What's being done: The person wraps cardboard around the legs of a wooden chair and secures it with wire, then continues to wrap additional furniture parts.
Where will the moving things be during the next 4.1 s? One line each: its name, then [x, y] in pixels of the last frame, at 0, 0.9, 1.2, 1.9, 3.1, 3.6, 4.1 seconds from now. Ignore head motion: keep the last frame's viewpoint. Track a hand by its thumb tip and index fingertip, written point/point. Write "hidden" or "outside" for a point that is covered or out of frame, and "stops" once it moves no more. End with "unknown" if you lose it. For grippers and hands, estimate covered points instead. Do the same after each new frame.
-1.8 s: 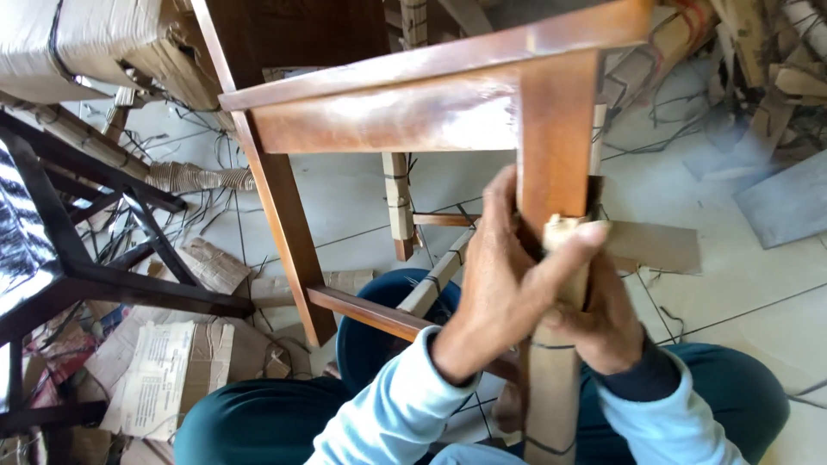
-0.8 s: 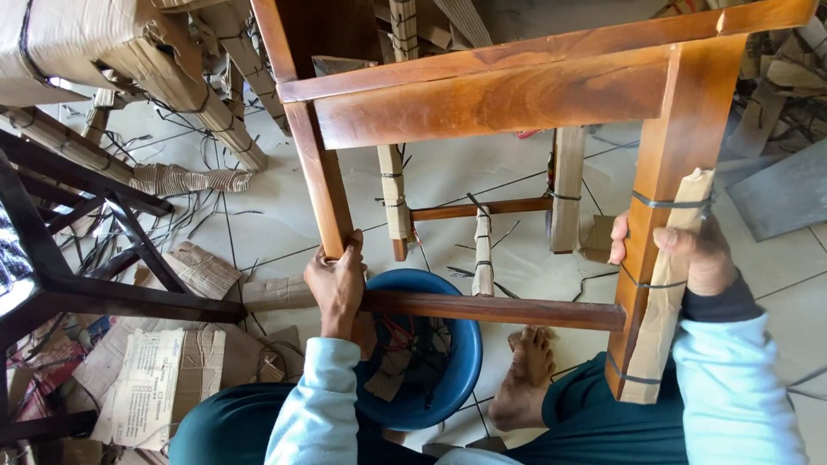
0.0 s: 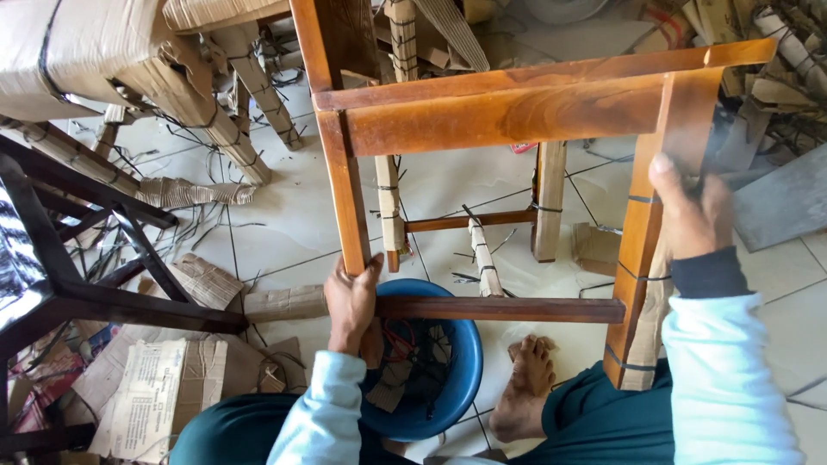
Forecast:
varnished brown wooden chair: [504, 123] [514, 122] [514, 120] [515, 128] [520, 178] [499, 165] [485, 138]
blue plastic bucket: [411, 362] [411, 362] [368, 348] [297, 323] stops
left hand: [379, 257]/[369, 263] [350, 331]/[337, 317] [312, 335]/[308, 339] [335, 221]/[334, 203] [367, 278]/[354, 281] [370, 272]/[358, 279] [362, 249]/[356, 254]
right hand: [660, 160]/[657, 152] [660, 153]/[661, 150] [660, 152]/[668, 141] [637, 183]/[665, 164] [654, 235]/[669, 226] [647, 209]/[673, 226] [633, 168]/[662, 180]

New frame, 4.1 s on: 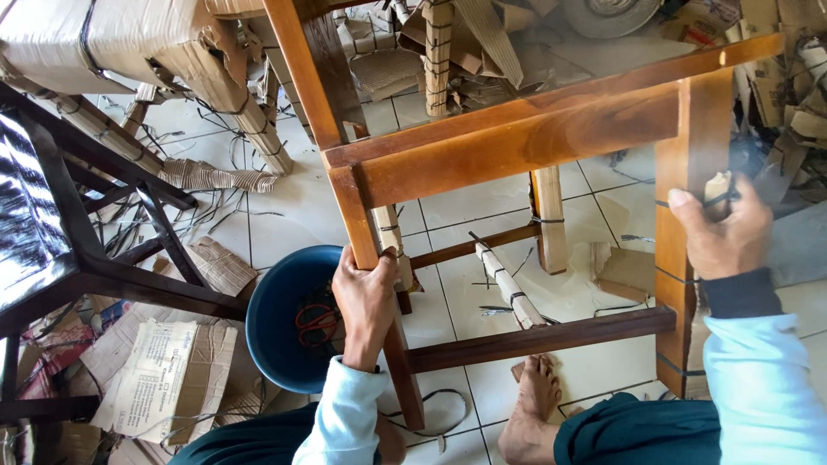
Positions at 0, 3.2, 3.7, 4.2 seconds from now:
varnished brown wooden chair: [517, 149] [468, 182] stops
left hand: [390, 253]/[382, 257] outside outside outside

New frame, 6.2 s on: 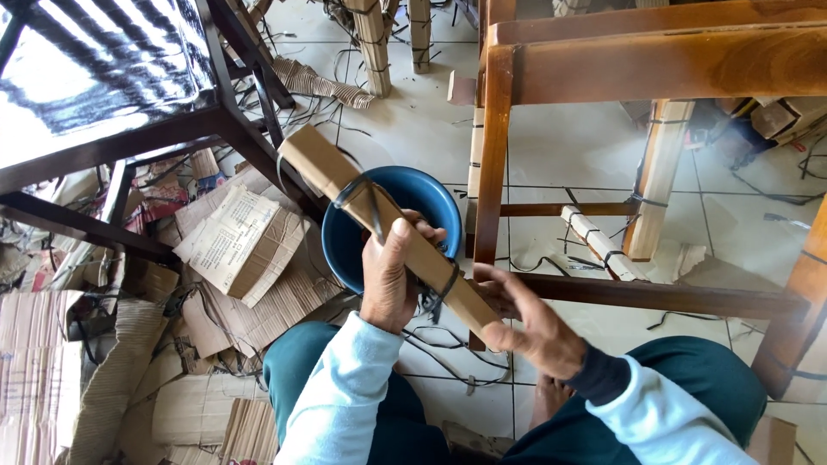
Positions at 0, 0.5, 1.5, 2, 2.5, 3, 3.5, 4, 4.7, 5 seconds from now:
folded cardboard sleeve: [390, 238] [392, 248] [414, 245] [418, 252] [421, 255] [399, 262] [413, 275] [405, 245] [424, 267] [384, 247]
knotted black tie: [443, 291] [450, 290] [468, 294] [461, 292] [458, 299] [455, 311] [472, 315] [463, 296] [465, 330] [470, 349]
gray-black tie loop: [355, 196] [332, 195] [369, 193] [367, 193] [363, 199] [385, 224] [366, 250] [377, 200] [412, 218] [362, 206]
short black tie scrap: hidden hidden hidden hidden hidden hidden [291, 240] [268, 273] stops
left hand: [404, 221]/[413, 211] [361, 201]/[377, 197] [355, 216]/[351, 207] [352, 200]/[377, 211] [326, 200]/[368, 207] [371, 195]/[326, 193] [252, 193]/[212, 211] [389, 212]/[348, 203] [444, 248]/[416, 218] [393, 228]/[374, 209]
right hand: [481, 339]/[472, 271] [481, 329]/[465, 273] [474, 345]/[454, 315] [477, 349]/[447, 310] [493, 356]/[472, 338] [476, 351]/[456, 325] [492, 357]/[470, 331] [478, 343]/[462, 306] [442, 343]/[439, 320] [454, 363]/[452, 344]

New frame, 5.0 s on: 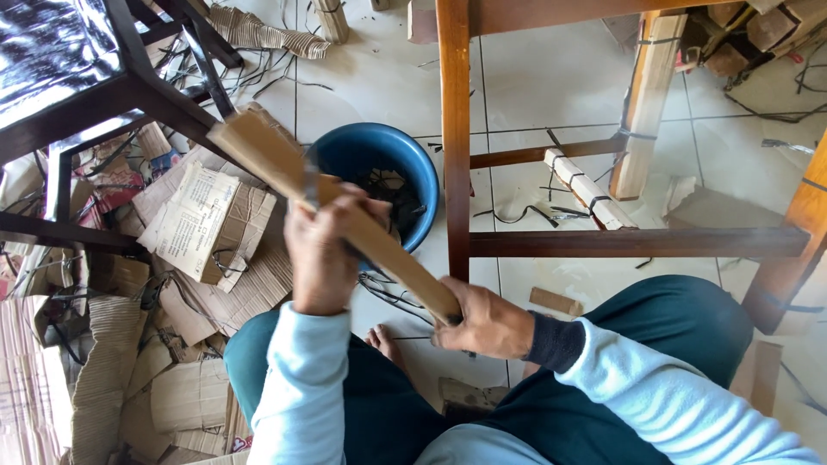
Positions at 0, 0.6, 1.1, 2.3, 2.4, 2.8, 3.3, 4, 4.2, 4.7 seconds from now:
folded cardboard sleeve: [346, 222] [377, 235] [419, 215] [441, 247] [451, 228] [471, 220] [447, 191] [461, 173] [448, 174] [447, 172]
knotted black tie: [451, 320] [477, 365] stops
gray-black tie loop: [311, 181] [343, 178] [412, 189] [342, 226] [332, 229] [324, 225] [314, 220] stops
left hand: [352, 201]/[330, 180] [357, 183]/[388, 173] [421, 197]/[421, 193] [241, 176]/[279, 148] [246, 176]/[276, 157] [360, 181]/[339, 168] [460, 231]/[432, 197] [429, 190]/[407, 162] [446, 187]/[427, 154] [493, 200]/[467, 172]
right hand: [437, 335]/[433, 315] [453, 314]/[446, 297] [471, 283]/[470, 264] [516, 318]/[465, 255] [541, 318]/[489, 238] [517, 310]/[489, 227] [475, 300]/[490, 211] [467, 265]/[499, 206] [469, 257]/[478, 214] [474, 258]/[475, 216]

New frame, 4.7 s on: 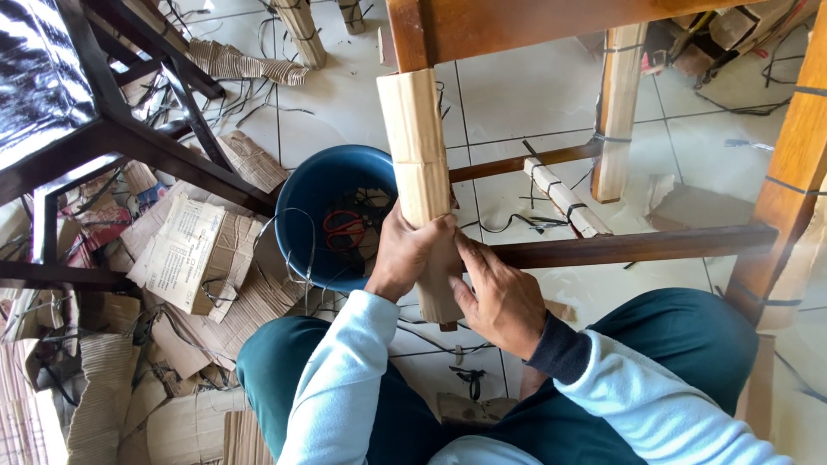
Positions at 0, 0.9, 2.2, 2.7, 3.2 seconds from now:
folded cardboard sleeve: [421, 194] [430, 200] [436, 197] [436, 199] [435, 204]
left hand: [467, 219]/[442, 192] [474, 227]/[446, 188] [476, 227]/[446, 212] [482, 227]/[448, 205] [483, 239]/[450, 222]
right hand: [453, 276]/[452, 235] [476, 226]/[444, 173] [448, 183]/[458, 182] [448, 200]/[460, 200] [450, 212]/[466, 210]

